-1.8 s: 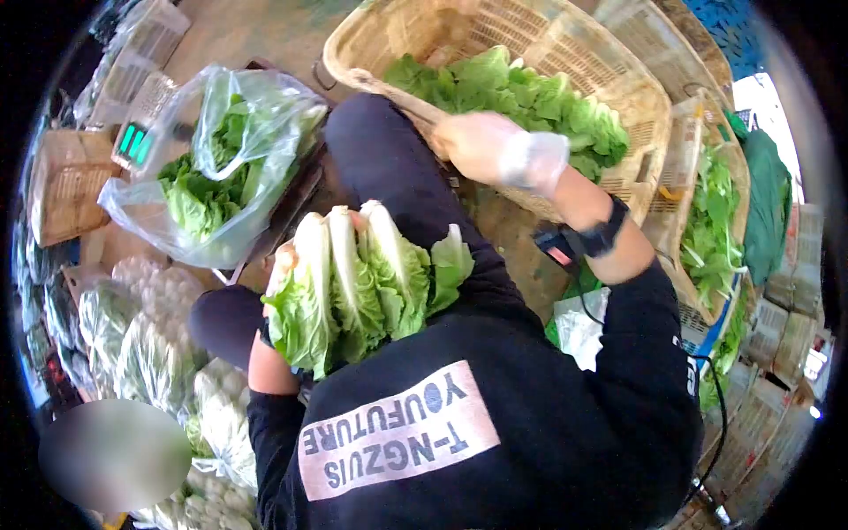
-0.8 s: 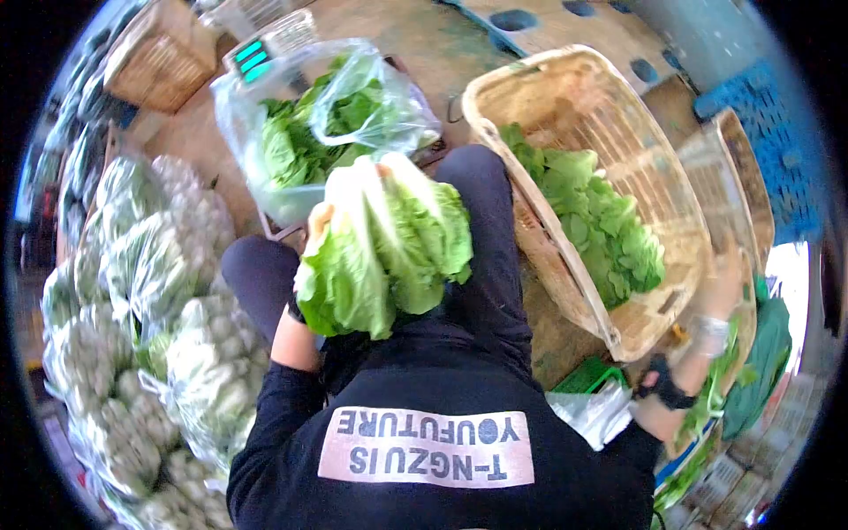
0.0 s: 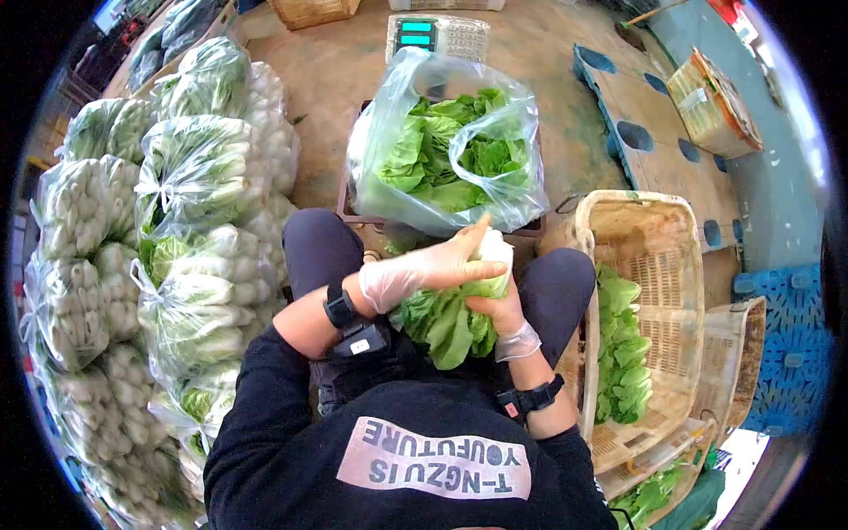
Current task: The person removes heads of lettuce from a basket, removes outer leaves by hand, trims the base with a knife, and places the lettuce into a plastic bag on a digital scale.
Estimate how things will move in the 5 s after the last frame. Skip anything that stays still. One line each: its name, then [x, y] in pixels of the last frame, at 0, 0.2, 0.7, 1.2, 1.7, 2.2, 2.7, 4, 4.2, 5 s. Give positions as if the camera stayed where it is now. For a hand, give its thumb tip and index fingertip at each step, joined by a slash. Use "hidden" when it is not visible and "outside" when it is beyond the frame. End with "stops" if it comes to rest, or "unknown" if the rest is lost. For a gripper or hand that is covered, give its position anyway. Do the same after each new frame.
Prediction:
clear plastic bag: [448, 146] [448, 146] [413, 156] [431, 133] [431, 145] [444, 128] [443, 143] [442, 154] stops
bunch of lettuce heads: [457, 305] [483, 283] [489, 115] [376, 137] [385, 153] [405, 139] [392, 134] [399, 152] [405, 138] hidden
left hand: [501, 263]/[481, 211] [475, 191]/[460, 148] [292, 118]/[313, 107] [291, 113]/[325, 96] [284, 111]/[320, 94] [278, 27]/[346, 61] [287, 71]/[362, 88] [325, 89]/[325, 82] [428, 174]/[434, 146] [372, 174]/[379, 144]
right hand: [465, 299]/[483, 242] [507, 290]/[500, 247] [495, 141]/[498, 74] [339, 157]/[336, 147] [360, 190]/[349, 176] [391, 199]/[370, 171] [380, 203]/[358, 178] [402, 209]/[383, 180] [398, 204]/[383, 172] [649, 287]/[646, 292]

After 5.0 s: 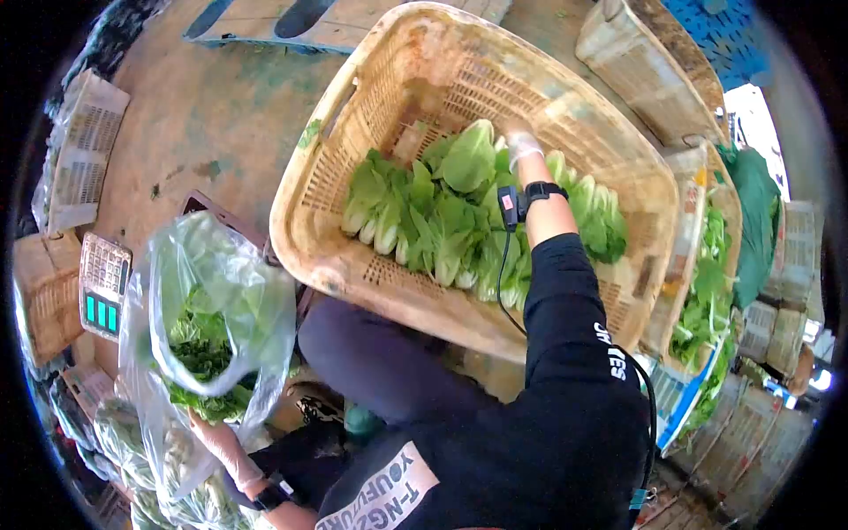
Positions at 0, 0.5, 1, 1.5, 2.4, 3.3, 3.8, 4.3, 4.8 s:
head of lettuce: [470, 156] [460, 161] [471, 157] outside [351, 483] [344, 492] [339, 507] [313, 499] [344, 487]
broad lettuce leaf: hidden hidden hidden hidden hidden [378, 503] [405, 513] [768, 251] hidden
left hand: [213, 420]/[189, 403] [212, 431]/[197, 424] [183, 443]/[162, 435] outside [308, 503]/[307, 463] outside/[306, 468] outside/[338, 488] outside/[296, 496] outside/[398, 497]
right hand: [490, 116]/[496, 120] [474, 120]/[500, 127] [493, 152]/[513, 125] outside [330, 502]/[302, 495] [326, 505]/[298, 472] [341, 511]/[337, 491] [783, 287]/[780, 290] [468, 445]/[467, 435]

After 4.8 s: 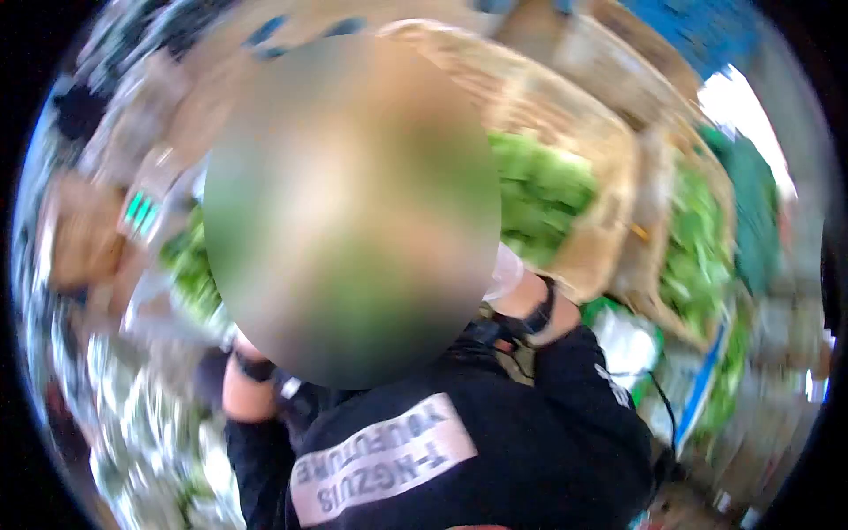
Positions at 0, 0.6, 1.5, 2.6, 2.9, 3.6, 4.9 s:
head of lettuce: [297, 308] [332, 289] [330, 311] [321, 314] [334, 302] [297, 275] [216, 321]
head of lettuce: hidden hidden hidden hidden hidden [554, 169] [304, 284]
loose lettuce leaf: hidden hidden hidden [393, 276] [432, 263] hidden hidden
left hand: [343, 238]/[337, 189] [266, 239]/[300, 223] [288, 274]/[320, 247] [313, 287]/[322, 240] [330, 271]/[346, 231] [240, 249]/[255, 221] [190, 291]/[198, 262]
right hand: [416, 242]/[406, 188] [346, 205]/[306, 230] [328, 245]/[332, 232] [312, 265]/[312, 252] [361, 230]/[362, 226] [556, 130]/[564, 133] [287, 236]/[279, 191]

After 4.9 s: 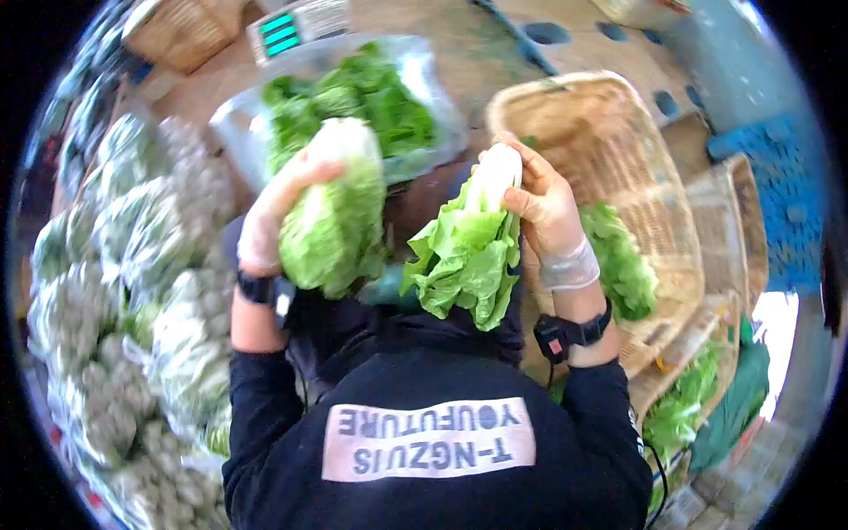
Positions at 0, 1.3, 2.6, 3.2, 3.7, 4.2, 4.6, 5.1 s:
head of lettuce: [334, 209] [386, 291] [400, 283] [391, 267] hidden hidden hidden [391, 266]
head of lettuce: [470, 241] [425, 290] [434, 288] [412, 273] [367, 268] [407, 285] [407, 301] [361, 255]
loose lettuce leaves: hidden [486, 275] [518, 286] [532, 208] [465, 276] [491, 299] [501, 295] [593, 233]
left hand: [336, 156]/[352, 131] [431, 253]/[443, 220] [451, 267]/[447, 200] [409, 235]/[433, 191] [375, 226]/[415, 193] [395, 210]/[428, 204] [389, 241]/[412, 222] [407, 178]/[424, 170]
right hand: [503, 192]/[499, 140] [452, 229]/[445, 226] [467, 241]/[466, 234] [444, 198]/[428, 196] [402, 190]/[405, 177] [442, 207]/[434, 195] [434, 214]/[429, 208] [634, 203]/[629, 197]

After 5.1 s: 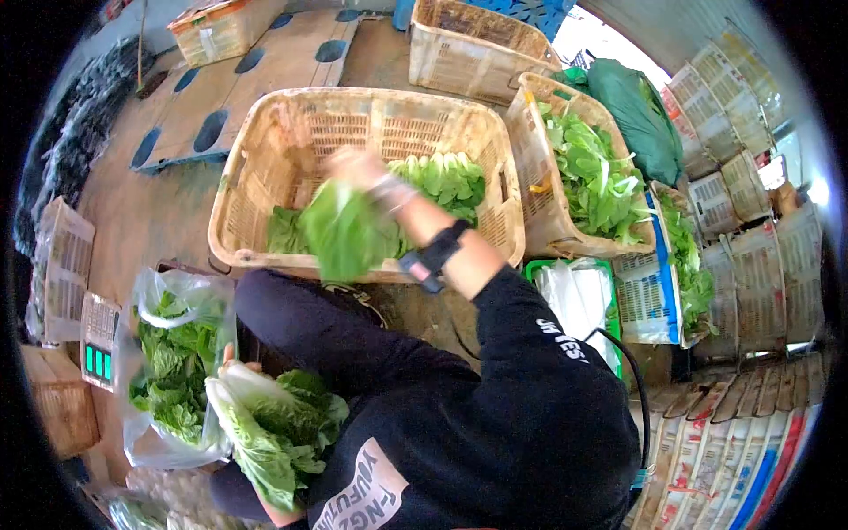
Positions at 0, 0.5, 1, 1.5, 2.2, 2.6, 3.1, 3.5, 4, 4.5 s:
clear plastic bag: [175, 364] [175, 364] [175, 364] [175, 364] [175, 364] [174, 373] [177, 366] [182, 364] [152, 348] [180, 356]
head of lettuce: [285, 417] [294, 421] [273, 444] [273, 427] [151, 372] [147, 364] [144, 356] [157, 356] [170, 343] hidden
head of lettuce: [265, 435] [286, 435] [273, 444] [273, 425] [153, 370] [147, 364] [144, 356] [157, 356] [170, 343] hidden
loose lettuce leaves: [344, 228] [617, 189] hidden hidden hidden hidden hidden hidden hidden hidden
left hand: [220, 372]/[227, 348] [224, 383]/[213, 357] [226, 409]/[204, 375] [243, 425]/[214, 391] [134, 397]/[139, 357] [157, 378]/[154, 368] [167, 365]/[131, 356] [164, 368]/[135, 338] [167, 349]/[152, 329] [164, 377]/[135, 341]
right hand: [338, 172]/[332, 173] [585, 110]/[586, 116] [265, 428]/[215, 372] [259, 422]/[216, 384] [142, 388]/[143, 385] [153, 371]/[140, 384] [146, 362]/[129, 355] [129, 294]/[134, 296] [92, 253]/[85, 269] [255, 203]/[255, 191]

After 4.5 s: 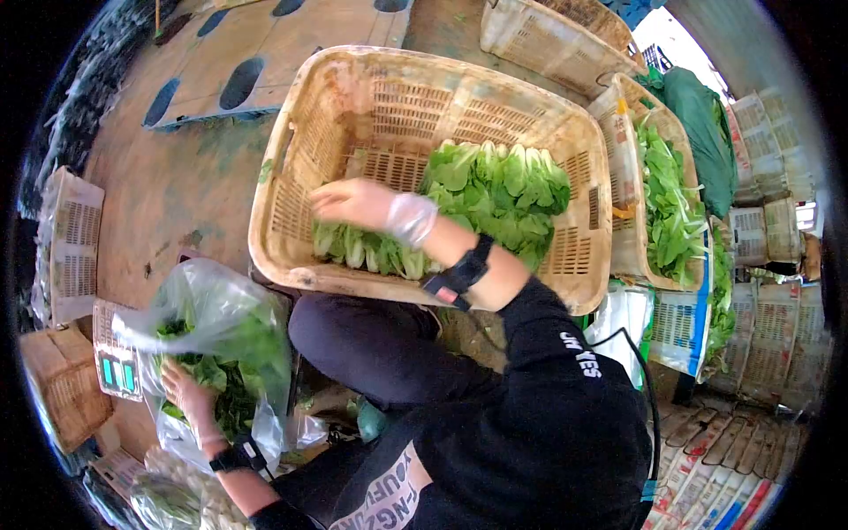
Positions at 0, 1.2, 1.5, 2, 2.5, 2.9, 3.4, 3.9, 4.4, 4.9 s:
bunch of lettuce heads: [546, 185] [521, 186] [543, 186] [374, 493] outside outside [366, 517] [375, 507] hidden hidden
left hand: [199, 389]/[163, 354] [215, 457]/[207, 443] [207, 450]/[196, 433] [303, 462]/[310, 371] [299, 461]/[316, 420] [275, 486]/[293, 436] [312, 454]/[334, 412] [323, 446]/[349, 413] unknown
right hand: [324, 214]/[320, 191] [520, 163]/[541, 152] [544, 167]/[559, 140] [417, 395]/[304, 344] [332, 425]/[310, 406] [365, 387]/[333, 382] [359, 394]/[336, 393] [366, 410]/[349, 420] [497, 260]/[493, 255] [596, 142]/[595, 141]

